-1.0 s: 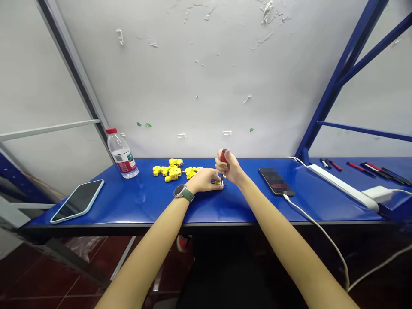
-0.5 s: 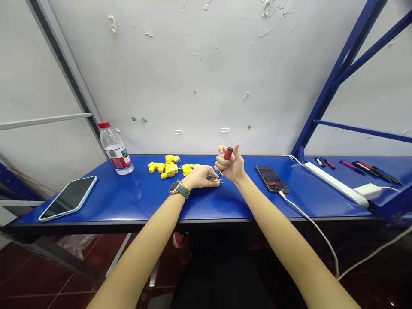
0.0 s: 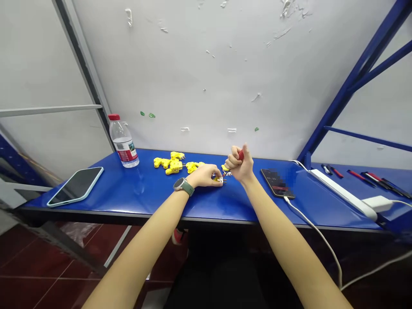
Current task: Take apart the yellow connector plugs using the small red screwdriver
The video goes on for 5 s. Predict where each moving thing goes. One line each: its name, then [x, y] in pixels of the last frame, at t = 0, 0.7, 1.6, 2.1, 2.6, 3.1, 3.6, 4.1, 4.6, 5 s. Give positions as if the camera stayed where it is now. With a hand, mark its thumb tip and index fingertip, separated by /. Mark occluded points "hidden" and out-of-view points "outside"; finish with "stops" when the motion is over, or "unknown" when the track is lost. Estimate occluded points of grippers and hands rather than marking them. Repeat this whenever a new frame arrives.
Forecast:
small red screwdriver: [238, 158] [235, 159] [234, 157] [226, 156] [227, 158] [226, 157] [227, 157] [226, 157] [229, 154] [229, 155]
right hand: [246, 141]/[240, 158] [236, 144]/[237, 160] [226, 145]/[231, 154] [228, 147]/[224, 151] [231, 145]/[223, 150] [229, 145]/[220, 141] [232, 142]/[228, 150] [229, 142]/[226, 151] [238, 139]/[227, 149] [232, 141]/[221, 148]

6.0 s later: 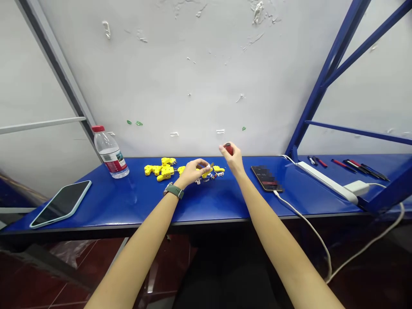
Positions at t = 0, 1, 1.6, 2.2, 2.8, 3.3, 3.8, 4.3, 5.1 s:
small red screwdriver: [229, 150] [213, 163] [209, 166] [211, 163] [217, 164] stops
left hand: [212, 168]/[209, 167] [206, 160]/[206, 164] [206, 169]/[206, 171] [201, 168]/[204, 172] [202, 167]/[206, 168] [204, 168]/[207, 169] [203, 167]/[206, 167] [207, 168]/[207, 168] [203, 167]/[203, 164]
right hand: [220, 147]/[222, 151] [206, 164]/[203, 160] [208, 168]/[204, 168] [210, 166]/[205, 165] [213, 167]/[210, 166] [208, 165]/[209, 166] [211, 169]/[207, 165] [216, 168]/[209, 168] [214, 168]/[214, 169]

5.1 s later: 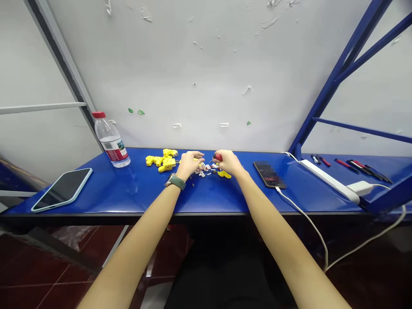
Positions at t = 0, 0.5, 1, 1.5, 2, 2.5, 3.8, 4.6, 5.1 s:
small red screwdriver: [219, 158] [201, 177] [217, 157] [219, 154] [220, 154] [219, 155] [219, 157] [218, 157] [216, 162]
left hand: [204, 160]/[205, 157] [191, 153]/[194, 156] [202, 154]/[203, 157] [210, 157]/[206, 158] [206, 155]/[205, 161] [206, 155]/[202, 163] [208, 152]/[206, 159] [206, 147]/[202, 163] [204, 160]/[195, 171]
right hand: [215, 161]/[215, 163] [194, 190]/[198, 184] [210, 159]/[206, 158] [208, 156]/[208, 156] [207, 155]/[209, 156] [207, 157]/[208, 157] [211, 157]/[209, 156] [211, 158]/[207, 157] [213, 166]/[213, 167]

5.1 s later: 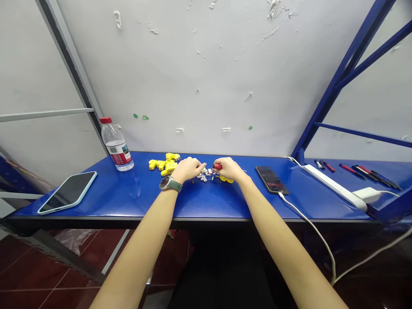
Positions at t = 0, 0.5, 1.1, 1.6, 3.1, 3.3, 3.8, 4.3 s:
left hand: [206, 164]/[198, 175] [194, 183]/[194, 180] [208, 167]/[205, 167] [212, 163]/[209, 163] [211, 161]/[205, 168] [211, 162]/[204, 173] [211, 162]/[207, 165] [209, 161]/[205, 169]
right hand: [215, 170]/[216, 171] [220, 164]/[220, 166] [210, 165]/[209, 162] [211, 163]/[211, 165] [214, 167]/[214, 166] stops

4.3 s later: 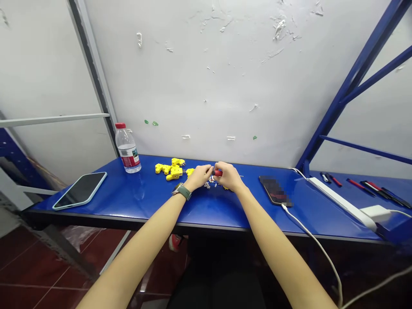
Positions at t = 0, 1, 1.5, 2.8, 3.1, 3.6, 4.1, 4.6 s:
small red screwdriver: [219, 173] [236, 172] [238, 172] [239, 171] hidden hidden hidden [258, 179]
left hand: [213, 168]/[209, 176] [207, 168]/[207, 167] [212, 175]/[213, 172] [220, 178]/[218, 171] [201, 156]/[205, 155] [203, 160]/[205, 161] [212, 160]/[215, 162] [203, 158]/[212, 161]
right hand: [217, 176]/[216, 175] [236, 175]/[233, 173] [241, 177]/[236, 170] [240, 176]/[238, 172] [236, 165]/[235, 161] [226, 167]/[222, 164] [231, 164]/[227, 163] [222, 168]/[217, 171]

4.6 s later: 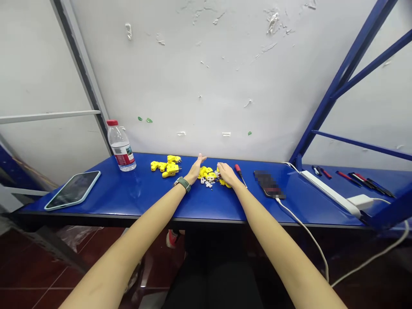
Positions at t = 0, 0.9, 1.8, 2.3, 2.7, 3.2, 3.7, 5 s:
left hand: [199, 154]/[208, 157] [192, 171]/[198, 164] [196, 169]/[200, 166] stops
right hand: [218, 164]/[213, 167] [230, 166]/[226, 164] [224, 170]/[222, 166] [225, 169]/[225, 168] [231, 165]/[229, 170] [229, 168]/[234, 162] [230, 169]/[228, 166] [230, 166]/[228, 168]

